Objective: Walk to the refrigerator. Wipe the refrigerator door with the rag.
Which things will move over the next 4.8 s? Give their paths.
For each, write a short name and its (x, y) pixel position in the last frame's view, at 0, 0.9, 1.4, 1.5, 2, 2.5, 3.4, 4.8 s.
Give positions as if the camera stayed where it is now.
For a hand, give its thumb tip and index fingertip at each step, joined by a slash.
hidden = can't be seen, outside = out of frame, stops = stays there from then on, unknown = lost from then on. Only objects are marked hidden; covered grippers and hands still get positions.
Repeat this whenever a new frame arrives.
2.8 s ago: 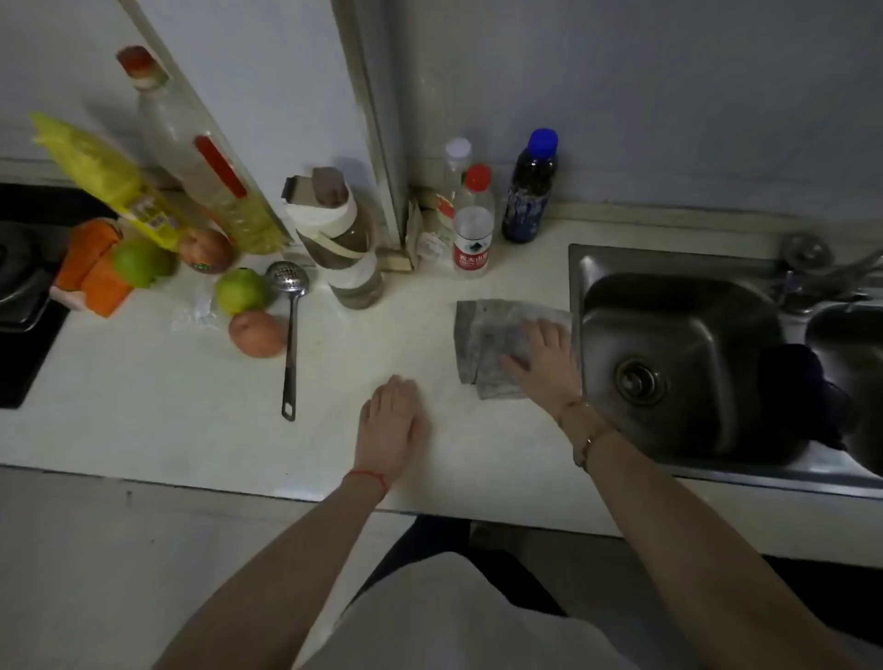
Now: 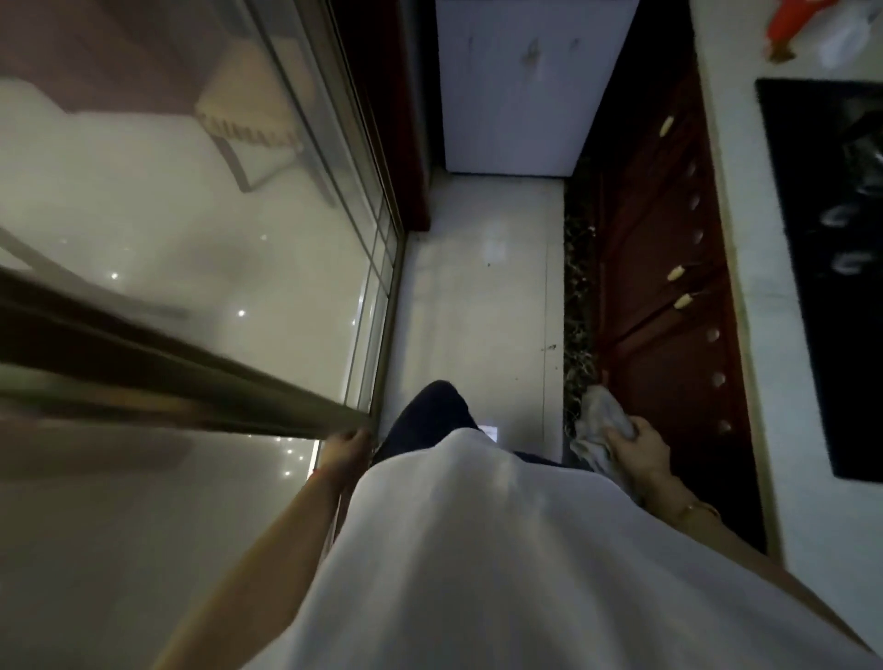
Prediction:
gray cloth rag: (602, 431) (582, 189) outside outside outside outside outside outside
left hand: (369, 434)/(374, 450) (400, 166)/(406, 167) outside outside outside outside outside outside
right hand: (602, 426)/(613, 424) (577, 174)/(590, 196) outside outside outside outside outside outside

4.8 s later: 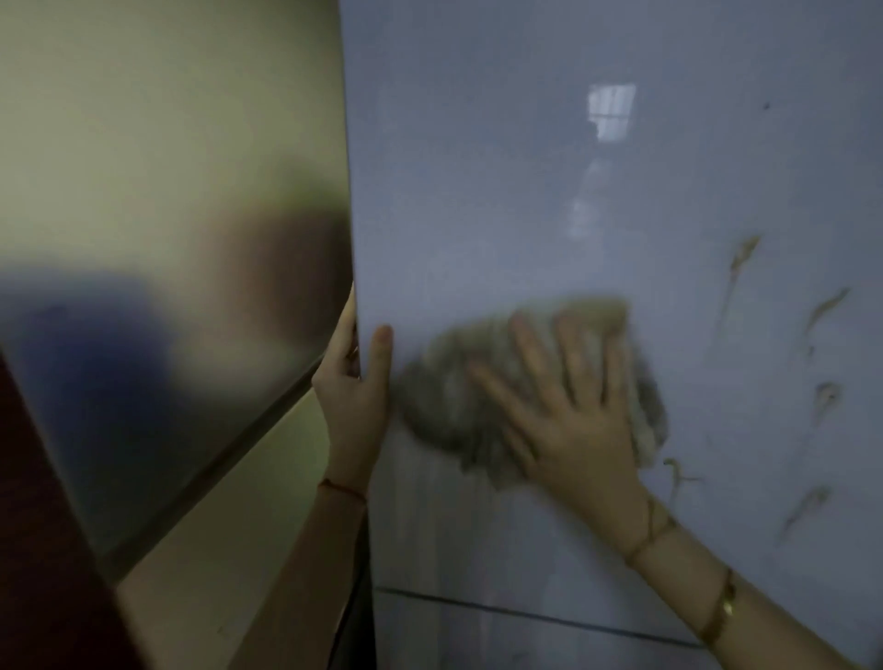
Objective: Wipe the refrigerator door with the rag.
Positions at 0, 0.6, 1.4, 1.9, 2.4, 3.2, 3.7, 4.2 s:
gray cloth rag: (534, 390) (537, 452) (660, 270) (638, 335) (725, 320) (540, 409) (637, 377) (873, 331)
left hand: (382, 323)/(356, 292) (379, 329)/(373, 312) (428, 325)/(385, 270) (430, 326)/(387, 275) (425, 330)/(384, 276) (394, 377)/(355, 331) (441, 376)/(406, 326) (501, 346)/(477, 296)
right hand: (498, 396)/(485, 350) (495, 458)/(482, 416) (602, 288)/(621, 217) (593, 345)/(603, 281) (662, 330)/(684, 263) (492, 413)/(493, 365) (594, 379)/(607, 320) (824, 336)/(856, 268)

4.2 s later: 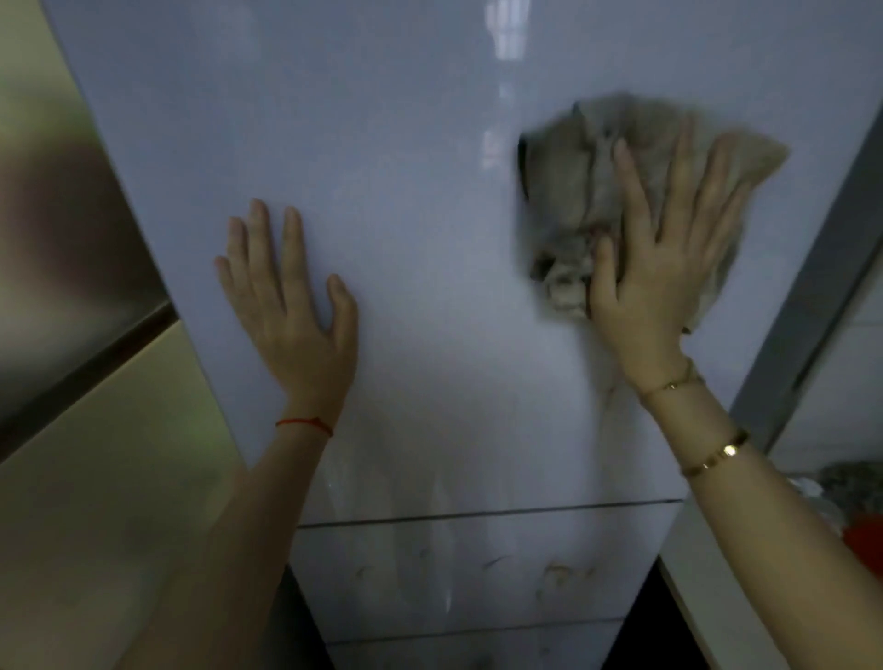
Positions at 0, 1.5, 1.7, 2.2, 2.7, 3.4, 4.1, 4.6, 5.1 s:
gray cloth rag: (639, 207) (406, 376) (388, 408) (391, 462) (389, 582) (407, 589) (413, 551) (394, 554) (403, 556)
left hand: (321, 270)/(281, 218) (256, 398)/(203, 371) (258, 404)/(204, 373) (293, 492)/(237, 467) (310, 597)/(284, 572) (309, 603)/(290, 577) (312, 601)/(288, 577) (314, 605)/(288, 577) (323, 607)/(289, 583)
right hand: (603, 217)/(624, 148) (387, 378)/(356, 353) (368, 411)/(342, 393) (379, 457)/(357, 443) (379, 578)/(358, 571) (390, 584)/(376, 571) (391, 551)/(387, 531) (373, 558)/(362, 539) (380, 557)/(372, 538)

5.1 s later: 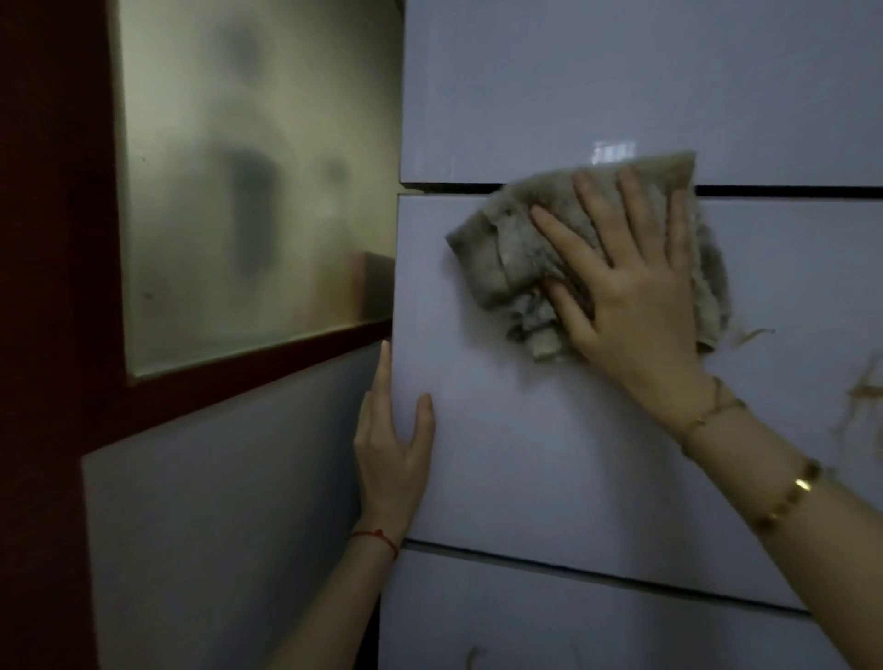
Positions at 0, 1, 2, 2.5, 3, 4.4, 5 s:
gray cloth rag: (596, 256) (688, 376) (686, 410) (664, 465) (637, 446) outside (840, 364)
left hand: (427, 393)/(385, 341) (434, 391)/(397, 344) (434, 392)/(397, 345) (437, 392)/(398, 345) (472, 391)/(450, 337) (572, 367)/(561, 314) (570, 366)/(559, 314)
right hand: (552, 264)/(553, 201) (660, 375)/(656, 315) (651, 409)/(639, 353) (634, 461)/(611, 414) (611, 438)/(594, 389) (871, 382)/outside (791, 357)/(827, 294)

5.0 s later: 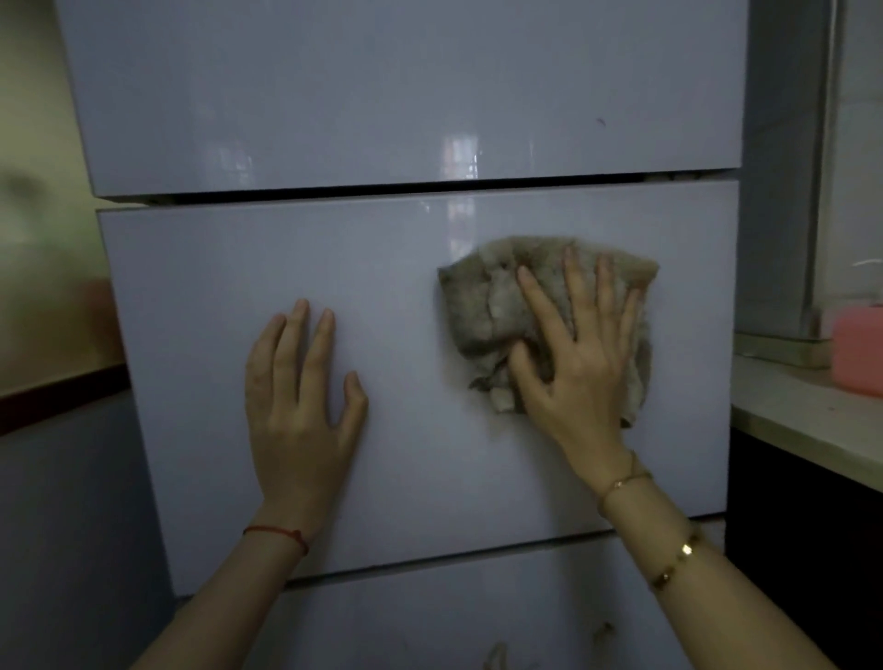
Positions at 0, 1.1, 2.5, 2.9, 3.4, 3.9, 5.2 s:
gray cloth rag: (549, 326) (567, 310) (552, 190) (547, 215) (453, 300) (383, 420) (354, 646)
left hand: (338, 368)/(313, 318) (338, 371)/(316, 319) (339, 369)/(312, 319) (336, 369)/(308, 317) (251, 408)/(210, 357) (211, 433)/(166, 386) outside/(182, 663)
right hand: (515, 326)/(533, 268) (543, 314)/(556, 257) (519, 191)/(528, 126) (516, 211)/(531, 151) (420, 306)/(413, 251) (347, 435)/(319, 398) (340, 651)/(311, 633)

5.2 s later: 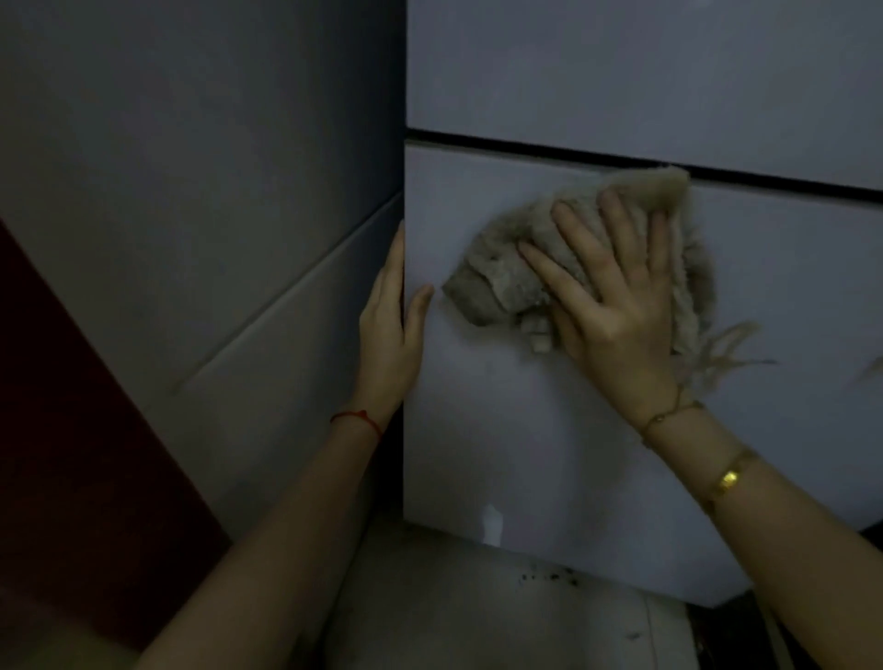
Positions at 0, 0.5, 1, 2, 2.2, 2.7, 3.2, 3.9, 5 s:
gray cloth rag: (586, 263) (598, 276) (574, 343) (580, 372) (612, 310) (628, 308) (661, 301) (701, 327) (647, 412)
left hand: (426, 279)/(401, 226) (428, 280)/(398, 229) (431, 288)/(396, 240) (446, 273)/(409, 227) (463, 263)/(435, 217) (466, 266)/(439, 216) (495, 266)/(489, 215) (513, 258)/(501, 203) (532, 282)/(529, 232)
right hand: (562, 268)/(546, 229) (562, 282)/(565, 231) (542, 346)/(528, 310) (550, 369)/(534, 342) (582, 314)/(579, 272) (604, 311)/(599, 269) (638, 305)/(633, 262) (670, 327)/(682, 282) (622, 413)/(617, 383)

